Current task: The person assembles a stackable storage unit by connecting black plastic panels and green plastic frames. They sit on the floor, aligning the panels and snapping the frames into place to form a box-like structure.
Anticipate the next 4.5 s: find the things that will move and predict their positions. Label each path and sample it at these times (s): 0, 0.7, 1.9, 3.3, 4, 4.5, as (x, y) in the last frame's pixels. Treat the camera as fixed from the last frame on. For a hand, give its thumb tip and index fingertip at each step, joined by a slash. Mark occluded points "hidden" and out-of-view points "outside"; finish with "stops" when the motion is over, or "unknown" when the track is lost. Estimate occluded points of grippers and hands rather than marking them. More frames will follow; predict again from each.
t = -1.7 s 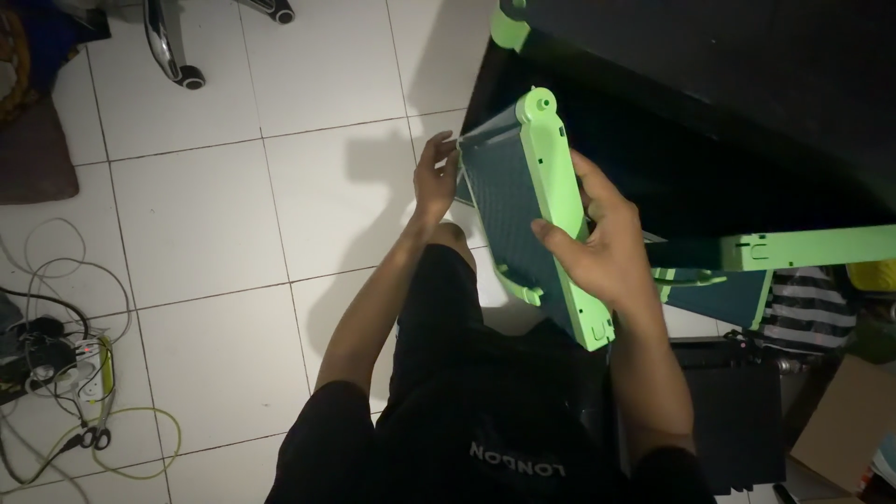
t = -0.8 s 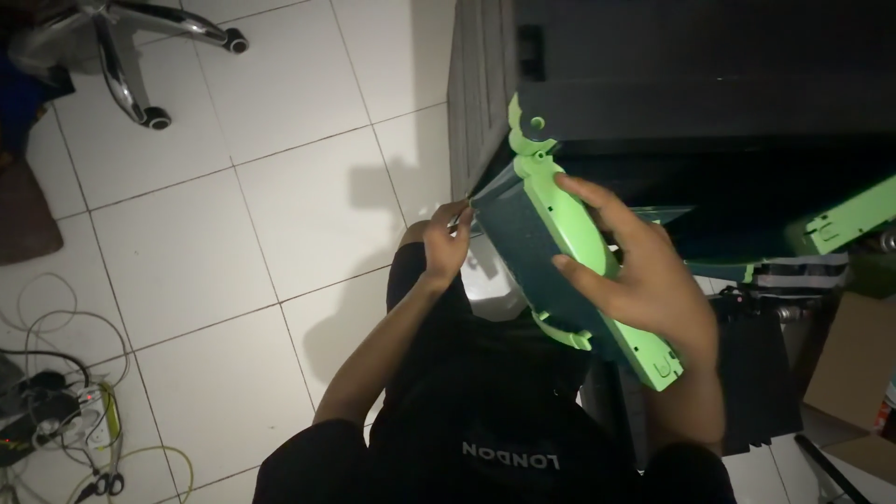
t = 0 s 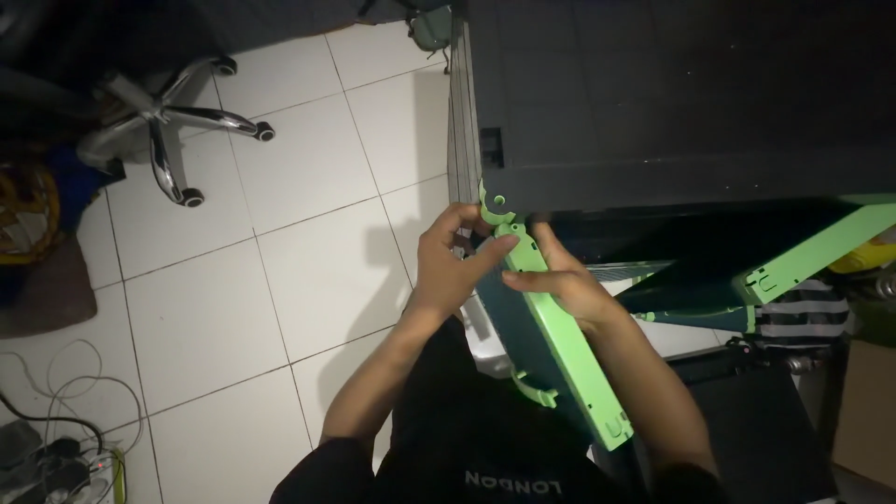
teal cabinet door with green trim: (546, 330) (539, 342) (514, 343) (444, 292) (492, 250) (555, 194)
teal cabinet door with green trim: (791, 260) (791, 260) (791, 260) (764, 296) (721, 237) (720, 229)
left hand: (508, 237)/(494, 218) (496, 231)/(495, 219) (495, 205)/(510, 190) (613, 382)/(620, 365) (542, 333)/(528, 253) (507, 170)/(479, 108)
right hand: (507, 281)/(517, 213) (502, 258)/(491, 249) (477, 265)/(482, 233) (655, 343)/(743, 337) (693, 253)/(818, 221) (792, 222)/outside

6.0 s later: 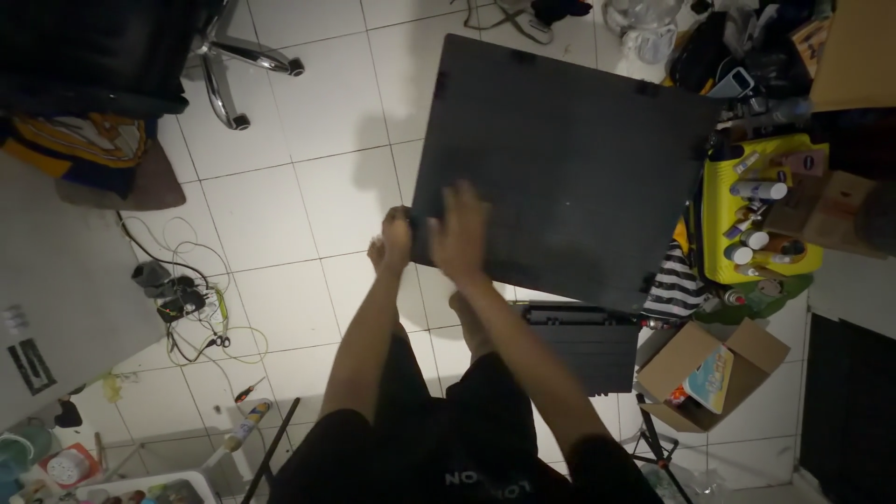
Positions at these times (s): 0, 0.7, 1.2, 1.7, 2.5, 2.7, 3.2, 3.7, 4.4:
black plastic storage cabinet: (560, 171) (532, 163) (543, 161) (558, 157) (549, 171) (548, 169) (529, 161) (532, 159) (536, 150)
left hand: (402, 208)/(409, 209) (398, 115)/(399, 122) (410, 106)/(409, 98) (419, 153)/(431, 135) (398, 204)/(408, 200) (419, 209)/(424, 199) (436, 211)/(429, 188) (439, 125)/(426, 109) (417, 177)/(409, 174)
right hand: (433, 221)/(450, 191) (399, 229)/(412, 210) (405, 226)/(423, 202) (427, 238)/(437, 223) (479, 302)/(469, 282) (505, 304)/(508, 286) (424, 245)/(439, 210) (428, 254)/(442, 218) (487, 282)/(476, 250)

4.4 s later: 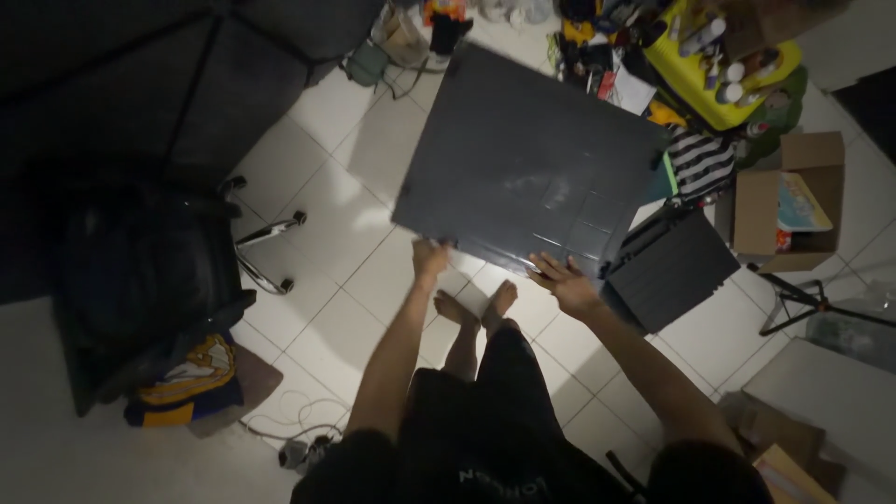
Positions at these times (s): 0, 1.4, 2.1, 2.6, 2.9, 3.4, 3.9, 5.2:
teal cabinet door with green trim: hidden hidden hidden hidden (435, 166) hidden hidden (486, 256)
black plastic storage cabinet: (525, 161) (544, 198) (544, 194) (531, 160) (535, 145) (540, 153) (535, 161) (535, 161)
left hand: (443, 244)/(434, 245) (440, 216)/(434, 223) (440, 244)/(394, 215) (478, 269)/(452, 256) (486, 260)/(476, 239) (482, 227)/(483, 191) (516, 254)/(515, 228) (512, 294)/(507, 281)
right hand: (559, 290)/(531, 270) (482, 298)/(496, 256) (485, 308)/(504, 252) (564, 255)/(543, 220) (525, 242)/(544, 210) (563, 247)/(580, 217) (535, 253)/(559, 231) (593, 277)/(579, 272)

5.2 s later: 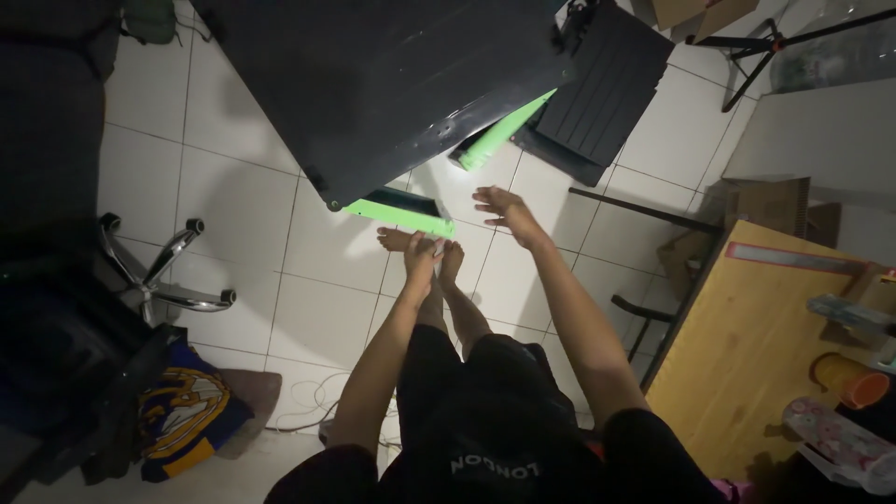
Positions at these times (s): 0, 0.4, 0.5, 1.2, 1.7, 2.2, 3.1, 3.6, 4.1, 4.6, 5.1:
black plastic storage cabinet: (385, 84) (390, 47) (384, 37) (395, 97) (377, 58) stops
black ribbed plastic panel: (605, 87) (605, 87) (605, 87) (605, 87) (605, 87) (605, 87) (592, 94) (587, 94) (616, 90) (634, 108) (545, 108)
left hand: (436, 242)/(427, 230) (435, 153)/(436, 146) (438, 143)/(438, 146) (450, 217)/(458, 209) (567, 193)/(564, 187) (614, 142)/(609, 134) (582, 98)/(573, 93) (577, 90)/(564, 79) (603, 73)/(590, 59) (591, 144)/(588, 126) (474, 202)/(464, 184)
right hand: (495, 187)/(483, 186) (498, 209)/(490, 197) (500, 220)/(493, 210) (547, 275)/(538, 262) (627, 243)/(617, 230) (664, 192)/(655, 183) (629, 143)/(639, 141) (644, 126)/(641, 140) (676, 133)/(661, 146) (733, 172)/(712, 178) (633, 196)/(631, 198)

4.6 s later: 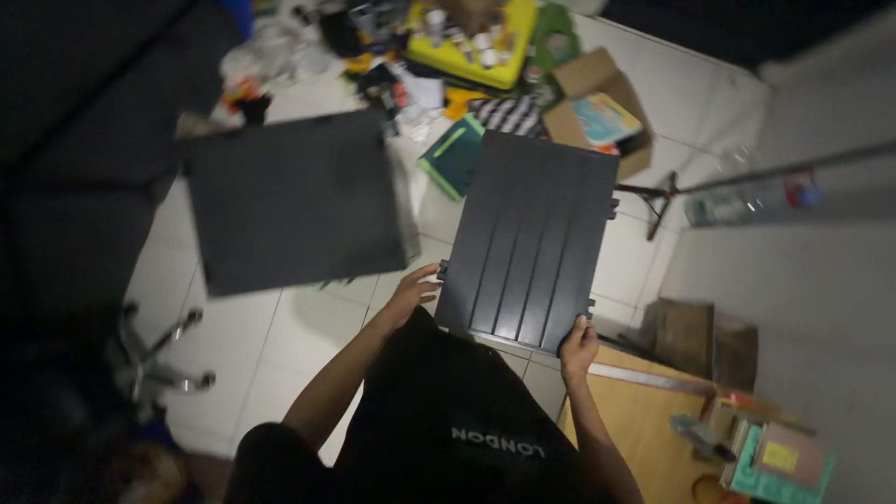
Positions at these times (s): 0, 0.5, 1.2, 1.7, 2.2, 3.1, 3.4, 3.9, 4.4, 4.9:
black plastic storage cabinet: (294, 203) (294, 203) (258, 228) (241, 233) (238, 210) (76, 226) (57, 232) outside outside outside
black ribbed plastic panel: (529, 241) (378, 281) (313, 274) (217, 238) (211, 221) (138, 210) (134, 216) (91, 241) (99, 242) (75, 255)
left hand: (433, 286)/(438, 268) (309, 347)/(309, 327) (215, 367)/(194, 326) (215, 330)/(224, 323) (194, 259)/(177, 219) (188, 327)/(168, 298) (198, 313)/(178, 291) (201, 354)/(192, 326) (128, 333)/(137, 325) (136, 304)/(140, 295)
right hand: (583, 314)/(572, 319) (442, 347)/(449, 347) (337, 349)/(358, 350) (222, 322)/(244, 310) (209, 316)/(229, 310) (150, 276)/(183, 248) (146, 283)/(173, 262) (105, 311)/(135, 282) (44, 317)/(64, 286) (2, 344)/(19, 313)

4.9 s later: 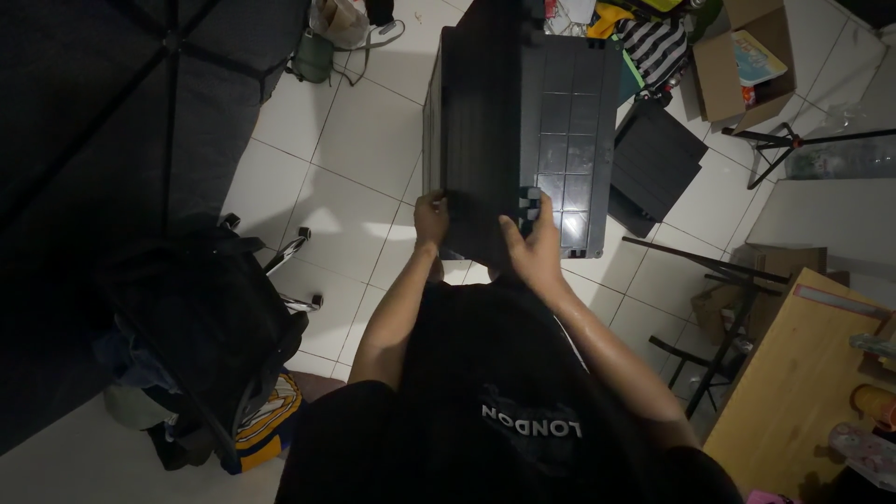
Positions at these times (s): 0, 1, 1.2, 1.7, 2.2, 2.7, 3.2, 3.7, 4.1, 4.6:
black ribbed plastic panel: (487, 137) (426, 155) (429, 153) (417, 159) (427, 157) (404, 160) (435, 160) (395, 144) (390, 144) (405, 147)
left hand: (443, 198)/(441, 189) (427, 166)/(398, 117) (431, 169)/(402, 124) (424, 183)/(404, 134) (438, 181)/(414, 131) (404, 192)/(404, 189) (416, 192)/(419, 188) (412, 214)/(396, 190) (405, 201)/(394, 191) (404, 193)/(400, 190)
right hand: (503, 219)/(525, 190) (436, 234)/(431, 207) (456, 203)/(452, 192) (440, 201)/(442, 192) (431, 205)/(431, 200) (426, 208)/(427, 205) (423, 211)/(424, 208) (419, 202)/(418, 195) (419, 201)/(419, 193) (421, 192)/(421, 193)

